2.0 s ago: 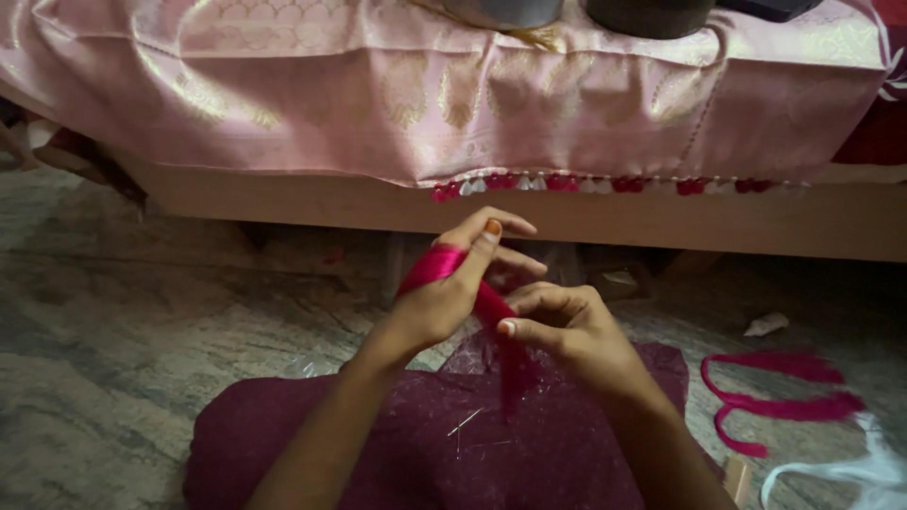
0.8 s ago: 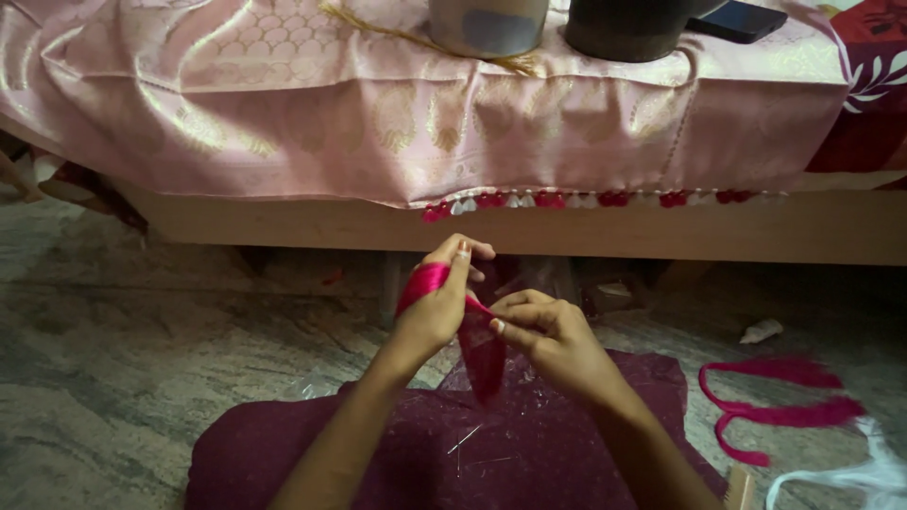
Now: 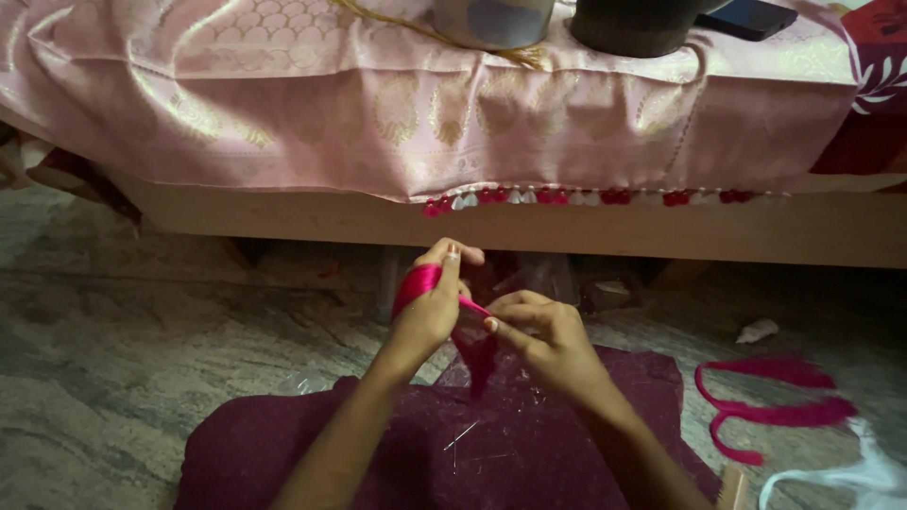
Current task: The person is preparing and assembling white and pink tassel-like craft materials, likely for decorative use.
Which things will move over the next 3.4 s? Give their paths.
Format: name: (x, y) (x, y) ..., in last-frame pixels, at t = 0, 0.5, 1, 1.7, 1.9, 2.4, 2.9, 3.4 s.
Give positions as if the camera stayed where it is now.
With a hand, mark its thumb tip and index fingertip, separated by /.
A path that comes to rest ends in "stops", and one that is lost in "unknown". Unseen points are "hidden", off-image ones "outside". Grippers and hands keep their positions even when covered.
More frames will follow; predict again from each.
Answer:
pink silk thread bundle: (439, 288) (434, 289) (439, 287) (431, 282) (448, 298) (428, 291) (440, 298) (430, 339)
left hand: (453, 248)/(478, 262) (469, 254)/(483, 271) (480, 259)/(489, 276) (465, 248)/(481, 272) (450, 249)/(468, 268) (446, 249)/(462, 268) (431, 239)/(458, 257) (485, 296)/(494, 301)
right hand: (491, 328)/(483, 319) (481, 328)/(467, 312) (471, 332)/(467, 324) (470, 321)/(454, 304) (474, 323)/(466, 324) (455, 317)/(446, 315) (483, 343)/(472, 358) (490, 380)/(481, 358)

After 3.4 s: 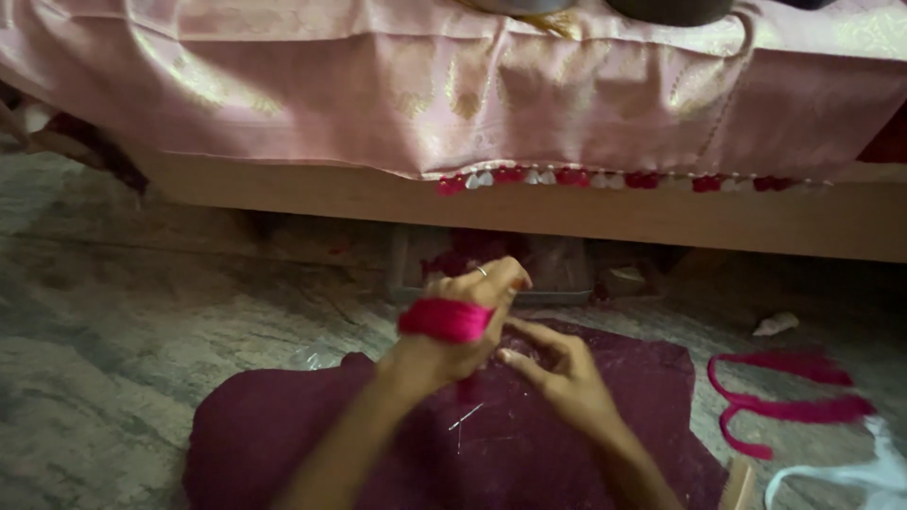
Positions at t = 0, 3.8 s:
pink silk thread bundle: (446, 320) (531, 464)
left hand: (506, 278)/(515, 283) (176, 457)/(171, 446)
right hand: (505, 363)/(497, 340) (543, 504)/(534, 489)

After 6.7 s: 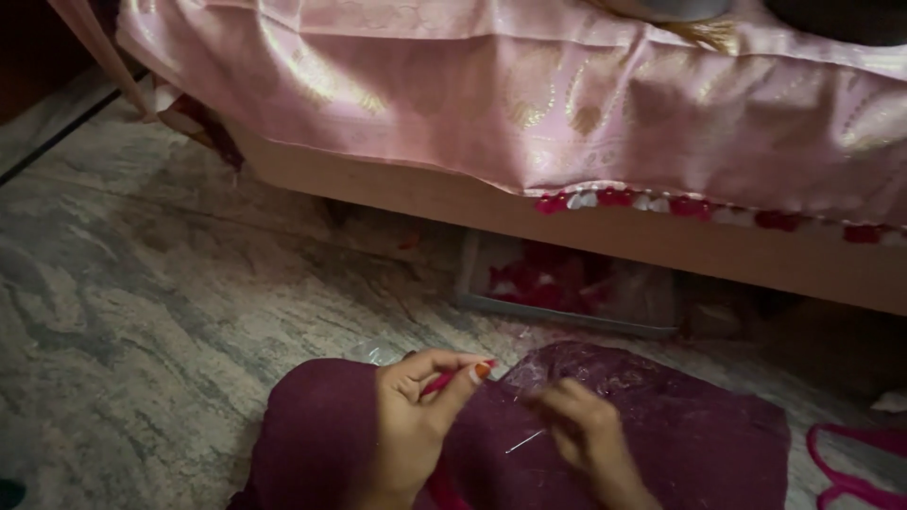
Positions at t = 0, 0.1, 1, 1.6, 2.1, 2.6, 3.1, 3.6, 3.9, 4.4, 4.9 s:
pink silk thread bundle: (445, 380) (450, 380) (503, 406) (513, 405) (531, 405) (549, 394) (550, 405) (563, 387) (548, 405) (554, 400) (596, 391)
metal needle: hidden hidden (598, 420) (564, 408) hidden hidden hidden hidden hidden hidden (589, 375)
left hand: (479, 370)/(487, 360) (485, 370)/(493, 362) (543, 406)/(548, 403) (544, 393)/(550, 401) (558, 401)/(566, 404) (513, 358)/(557, 380) (579, 421)/(577, 392) (565, 384)/(569, 390) (568, 397)/(571, 385) (572, 414)/(564, 408) (576, 377)/(573, 375)
right hand: (547, 413)/(525, 390) (556, 405)/(541, 376) (585, 425)/(576, 413) (569, 423)/(569, 401) (584, 414)/(577, 383) (594, 388)/(590, 381) (590, 396)/(578, 402) (589, 403)/(577, 387) (593, 401)/(578, 398) (596, 389)/(581, 392) (615, 402)/(607, 386)

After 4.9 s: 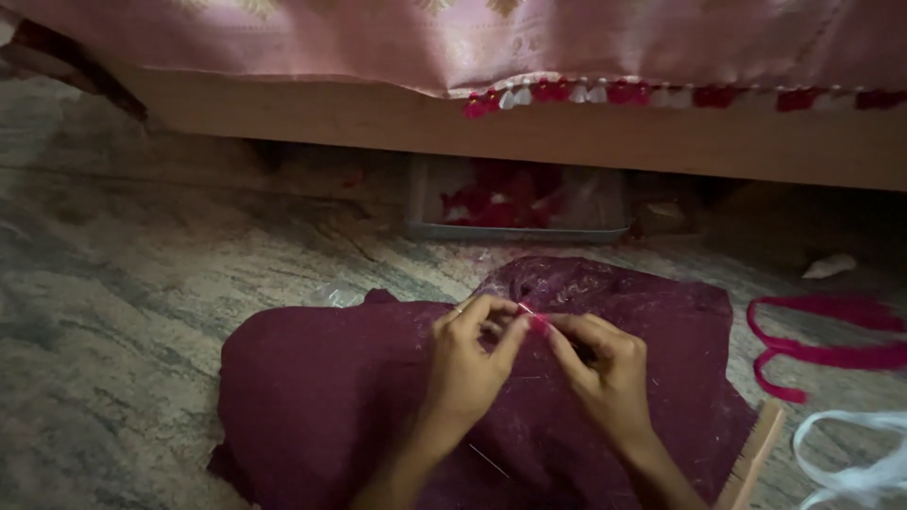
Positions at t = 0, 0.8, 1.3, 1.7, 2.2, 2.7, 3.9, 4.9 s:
pink silk thread bundle: (536, 324) (507, 347) (521, 308) (552, 281) (590, 244) (533, 276) (387, 433) (458, 344)
metal needle: (527, 310) (536, 324) (580, 251) (609, 219) (607, 228) (547, 288) (473, 354) (465, 354)
left hand: (515, 315)/(512, 313) (514, 329)/(525, 331) (473, 371)/(485, 379) (505, 341)/(514, 336) (517, 291)/(519, 282) (528, 286)/(527, 283) (286, 462)/(284, 460) (461, 301)/(448, 318)
right hand: (554, 331)/(546, 318) (555, 333)/(555, 327) (602, 262)/(598, 257) (627, 233)/(622, 225) (624, 242)/(622, 229) (564, 299)/(563, 282) (492, 365)/(487, 353) (486, 360)/(479, 353)

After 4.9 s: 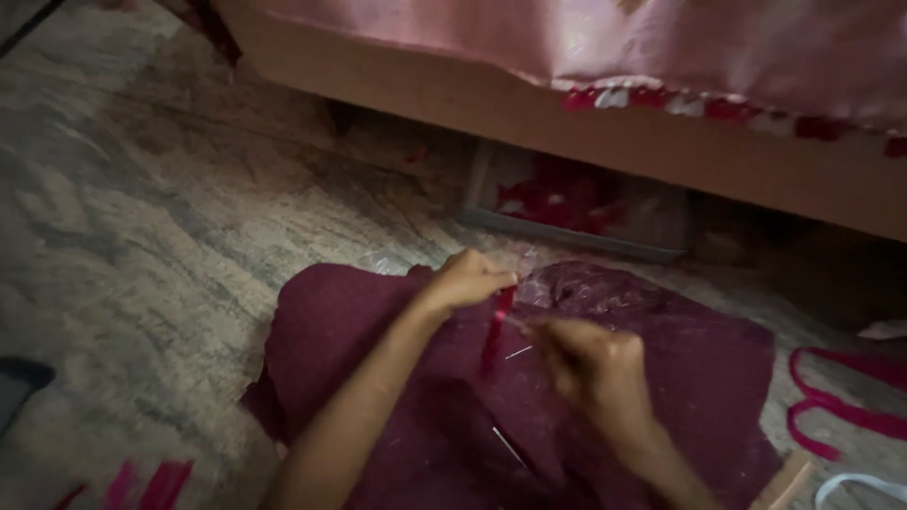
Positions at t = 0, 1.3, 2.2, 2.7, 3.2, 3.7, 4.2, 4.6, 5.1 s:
pink silk thread bundle: (499, 320) (572, 265) (596, 253) (439, 295) stops
metal needle: (516, 323) (603, 202) hidden hidden hidden hidden hidden hidden hidden
white silk thread bundle: (857, 480) (857, 480) (857, 480) outside outside outside (748, 379) (675, 361) (759, 397)
left hand: (512, 278)/(496, 292) (575, 230)/(573, 234) (512, 231)/(518, 221) unknown
right hand: (536, 333)/(530, 325) (609, 192)/(600, 192) (734, 356)/(745, 333) outside outside outside (720, 408)/(706, 384) (760, 429)/(743, 430) (889, 467)/(890, 460)

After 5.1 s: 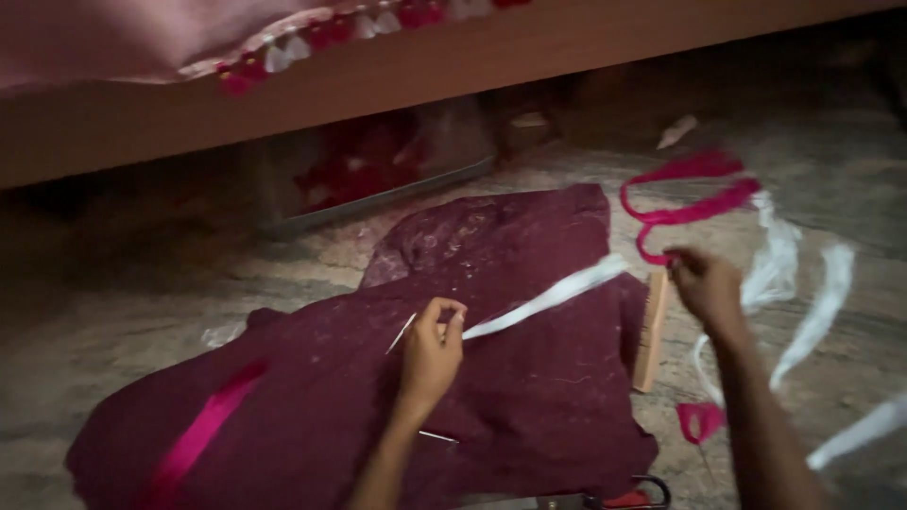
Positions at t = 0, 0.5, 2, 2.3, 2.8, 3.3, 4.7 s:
white silk thread bundle: (539, 302) (530, 303) (520, 310) (519, 312) (387, 378) (305, 438) (252, 478)
beige comb: (649, 331) (664, 280) (636, 271) (634, 279) (637, 330) stops
left hand: (457, 313)/(458, 308) (446, 324)/(450, 320) (433, 347)/(433, 338) (435, 352)/(437, 342) (288, 372)/(281, 362) (182, 475)/(159, 472) (402, 372)/(403, 361)
right hand: (661, 271)/(661, 265) (638, 314)/(656, 311) (654, 313)/(650, 310) (601, 313)/(599, 294) (491, 361)/(481, 363) (445, 362)/(438, 365) (459, 347)/(451, 332)

